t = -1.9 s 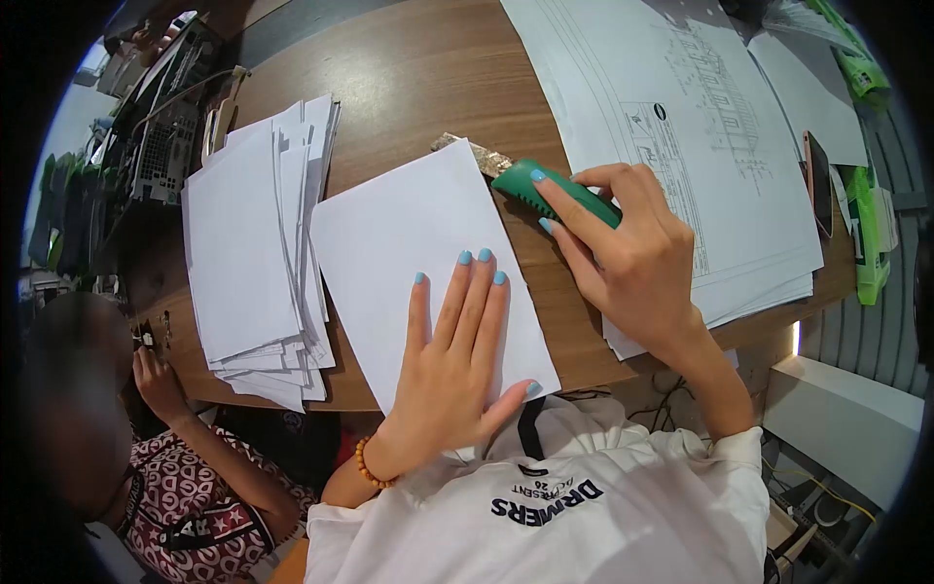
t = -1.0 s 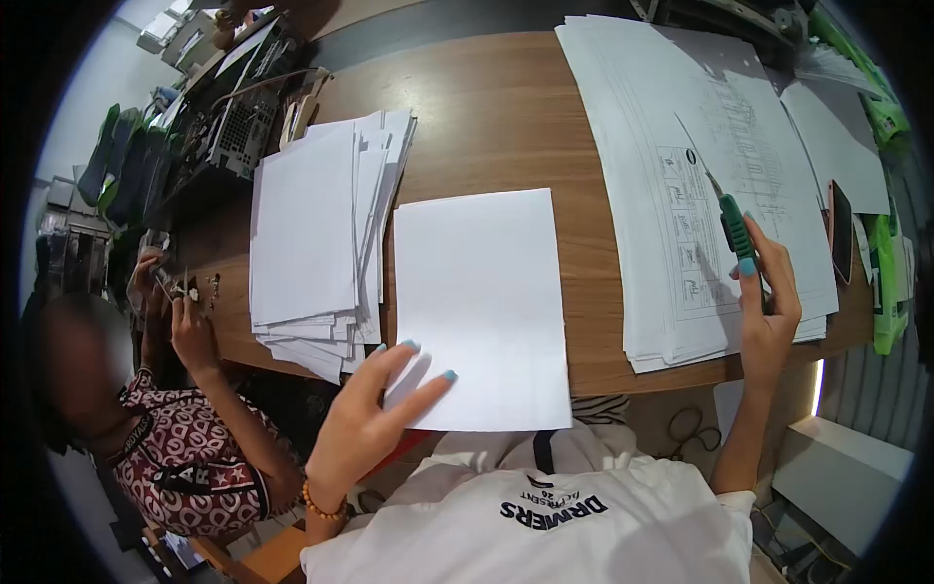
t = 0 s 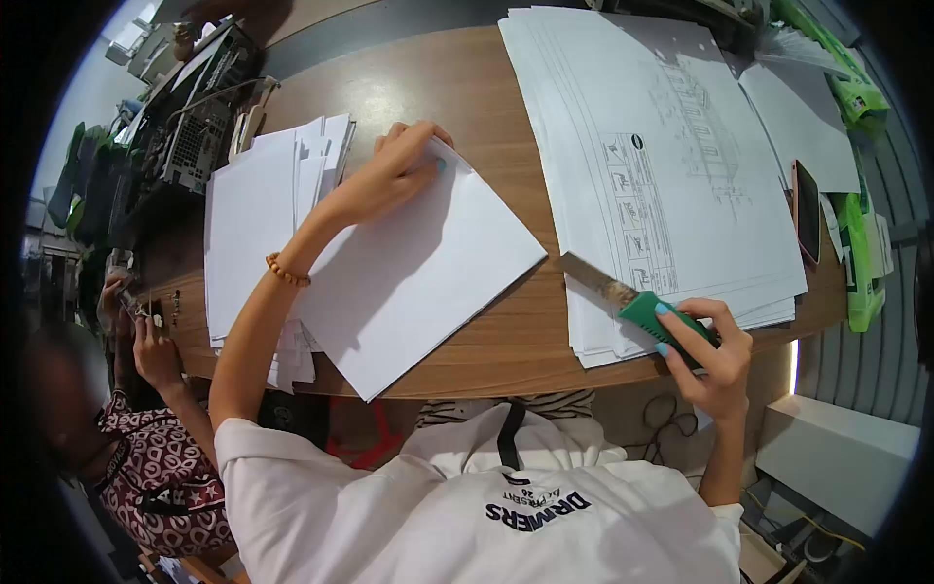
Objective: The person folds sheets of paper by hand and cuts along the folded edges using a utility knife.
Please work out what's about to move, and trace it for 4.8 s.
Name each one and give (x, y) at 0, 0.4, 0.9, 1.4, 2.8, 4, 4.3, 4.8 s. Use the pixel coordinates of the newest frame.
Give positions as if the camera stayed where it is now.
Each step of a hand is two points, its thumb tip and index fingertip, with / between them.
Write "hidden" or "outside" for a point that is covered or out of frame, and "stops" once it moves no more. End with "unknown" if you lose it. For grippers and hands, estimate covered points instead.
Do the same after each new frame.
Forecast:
green utility knife: (644, 310) (623, 308) (599, 292) (591, 283) (544, 131) (635, 317) (630, 309) (610, 294)
left hand: (427, 175)/(442, 156) (433, 175)/(447, 154) (432, 172)/(438, 139) (467, 270)/(418, 197) (488, 315)/(450, 201) (483, 317)/(472, 218) (492, 320)/(474, 220) (493, 314)/(464, 216)
right hand: (669, 346)/(666, 311) (657, 342)/(645, 308) (634, 331)/(623, 295) (630, 320)/(617, 285) (588, 164)/(565, 126) (672, 351)/(658, 319) (668, 344)/(653, 311) (642, 328)/(633, 296)

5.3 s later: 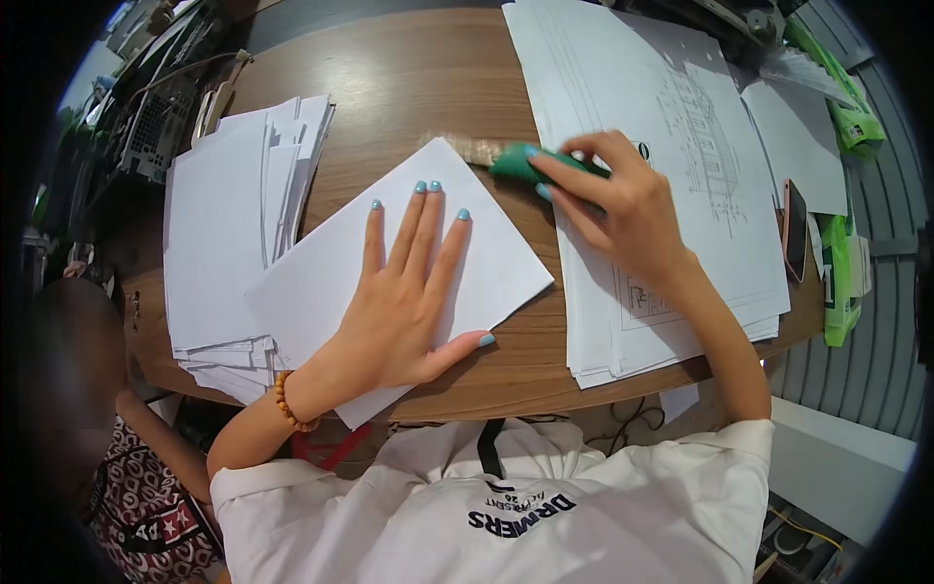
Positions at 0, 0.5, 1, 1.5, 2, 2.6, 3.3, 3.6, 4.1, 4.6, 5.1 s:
green utility knife: (518, 161) (532, 114) (532, 114) (532, 114) (532, 114) (532, 114) (519, 120) (446, 148) stops
folded white paper sheet: (400, 277) (400, 277) (399, 281) (392, 281) (530, 276) (216, 244) (214, 230) stops
large paper sheet with printed drawing: (677, 172) (677, 172) (677, 172) (677, 172) (677, 172) (677, 172) (677, 172) (696, 166) (659, 273) (683, 270) (665, 252)
left hand: (482, 333)/(457, 220) (475, 312)/(435, 198) (473, 313)/(434, 207) (471, 314)/(418, 218) (495, 541)/(529, 556) (504, 552)/(536, 547) (642, 352)/(675, 334) (668, 271)/(700, 249) (595, 239)/(627, 208) (686, 342)/(681, 316) (595, 217)/(570, 214)
right hand: (556, 190)/(539, 161) (517, 273)/(537, 228) (504, 289)/(527, 231) (474, 323)/(479, 256) (644, 367)/(660, 316) (258, 357)/(217, 332) (527, 187)/(549, 143) (619, 277)/(633, 199) (681, 461)/(681, 448) (796, 343)/(798, 320) (748, 240)/(755, 179)

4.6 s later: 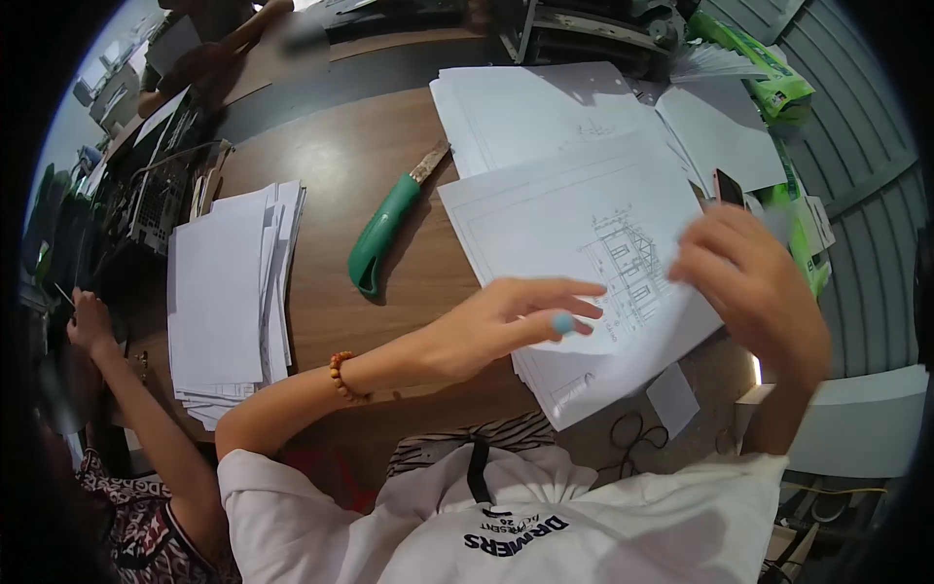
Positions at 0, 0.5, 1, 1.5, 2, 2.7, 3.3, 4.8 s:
large paper sheet with printed drawing: (598, 270) (591, 260) (583, 246) (581, 242) (575, 241) (580, 238) (581, 242) (599, 252)
left hand: (582, 315)/(595, 305) (510, 244)/(494, 247) (595, 326)/(601, 258) (593, 299)/(596, 248) (586, 302)/(589, 251) (592, 335)/(630, 297) (592, 332)/(625, 304) (580, 227)/(603, 243)
right hand: (700, 293)/(691, 270) (649, 228)/(640, 174) (631, 272)/(623, 230) (624, 265)/(613, 228) (621, 265)/(611, 228) (625, 269)/(615, 228) (707, 209)/(708, 178) (597, 289)/(633, 330)

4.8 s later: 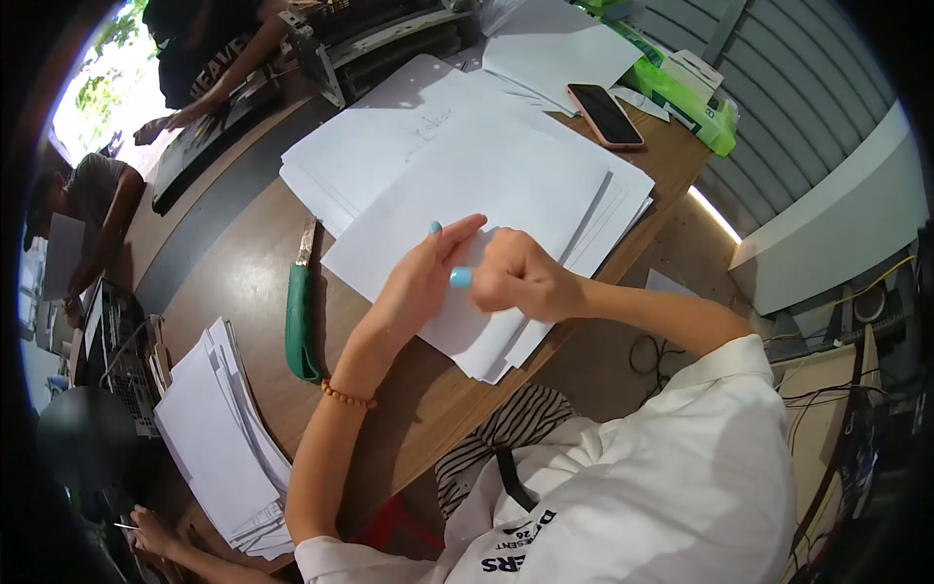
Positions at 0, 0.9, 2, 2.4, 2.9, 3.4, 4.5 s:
green utility knife: (301, 299) (301, 299) (301, 299) (301, 299) (324, 295) (487, 229) (464, 326)
large paper sheet with printed drawing: (470, 234) (463, 237) (320, 184) (101, 301) (250, 278) (275, 304) (283, 318)
left hand: (438, 223)/(479, 221) (431, 223)/(479, 221) (269, 254)/(271, 247) (82, 363)/(74, 343) (261, 265)/(253, 234) (308, 302)/(299, 281) (337, 320)/(311, 269)
right hand: (458, 275)/(526, 287) (477, 350)/(520, 352) (323, 106)/(273, 75) (321, 375)/(298, 348) (342, 325)/(327, 281) (581, 224)/(520, 222) (542, 356)/(499, 330)

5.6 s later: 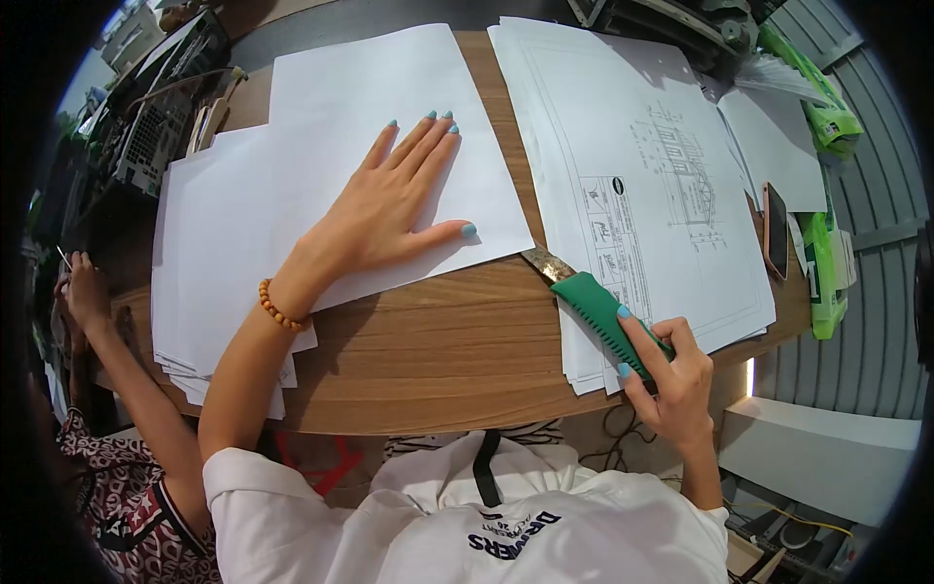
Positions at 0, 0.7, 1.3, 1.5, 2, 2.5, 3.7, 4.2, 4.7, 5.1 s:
green utility knife: (584, 299) (584, 269) (565, 215) (555, 191) (540, 159) (507, 97) (638, 108) (648, 118) stops
large paper sheet with printed drawing: (394, 164) (394, 164) (394, 164) (394, 164) (394, 164) (394, 164) (394, 164) (386, 155) (387, 197) (479, 340)
left hand: (460, 223)/(450, 132) (460, 222)/(450, 130) (462, 226)/(449, 133) (461, 226)/(448, 133) (463, 225)/(444, 130) (463, 225)/(443, 132) (470, 232)/(456, 143) (447, 167)/(458, 141) (344, 104)/(391, 93) (366, 124)/(398, 149)
right hand: (629, 372)/(622, 317) (639, 340)/(627, 284) (627, 281)/(607, 220) (619, 257)/(598, 199) (596, 223)/(575, 166) (561, 145)/(537, 95) (656, 166)/(662, 121) (498, 266)/(464, 234) (585, 280)/(563, 262) (592, 245)/(557, 216)

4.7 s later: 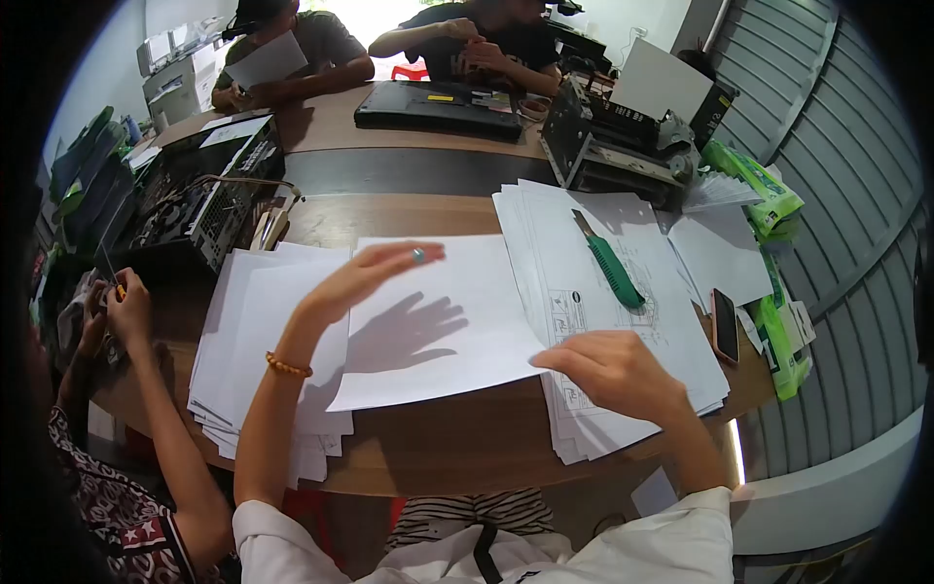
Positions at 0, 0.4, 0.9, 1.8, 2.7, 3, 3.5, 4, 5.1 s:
large paper sheet with printed drawing: (438, 321) (494, 418) (483, 404) (480, 417) (486, 410) (489, 407) (500, 387) (502, 378) (513, 369)
left hand: (415, 255)/(438, 250) (422, 270)/(437, 290) (486, 360)/(480, 328) (477, 377)/(479, 333) (493, 345)/(500, 323) (491, 340)/(500, 328) (494, 337)/(492, 318) (482, 338)/(478, 347) (490, 339)/(482, 343)
right hand: (563, 371)/(549, 360) (566, 350)/(544, 334) (541, 341)/(544, 305) (533, 339)/(539, 315) (523, 336)/(529, 291) (523, 333)/(532, 294) (535, 311)/(544, 277) (550, 302)/(573, 244) (464, 508)/(423, 452)

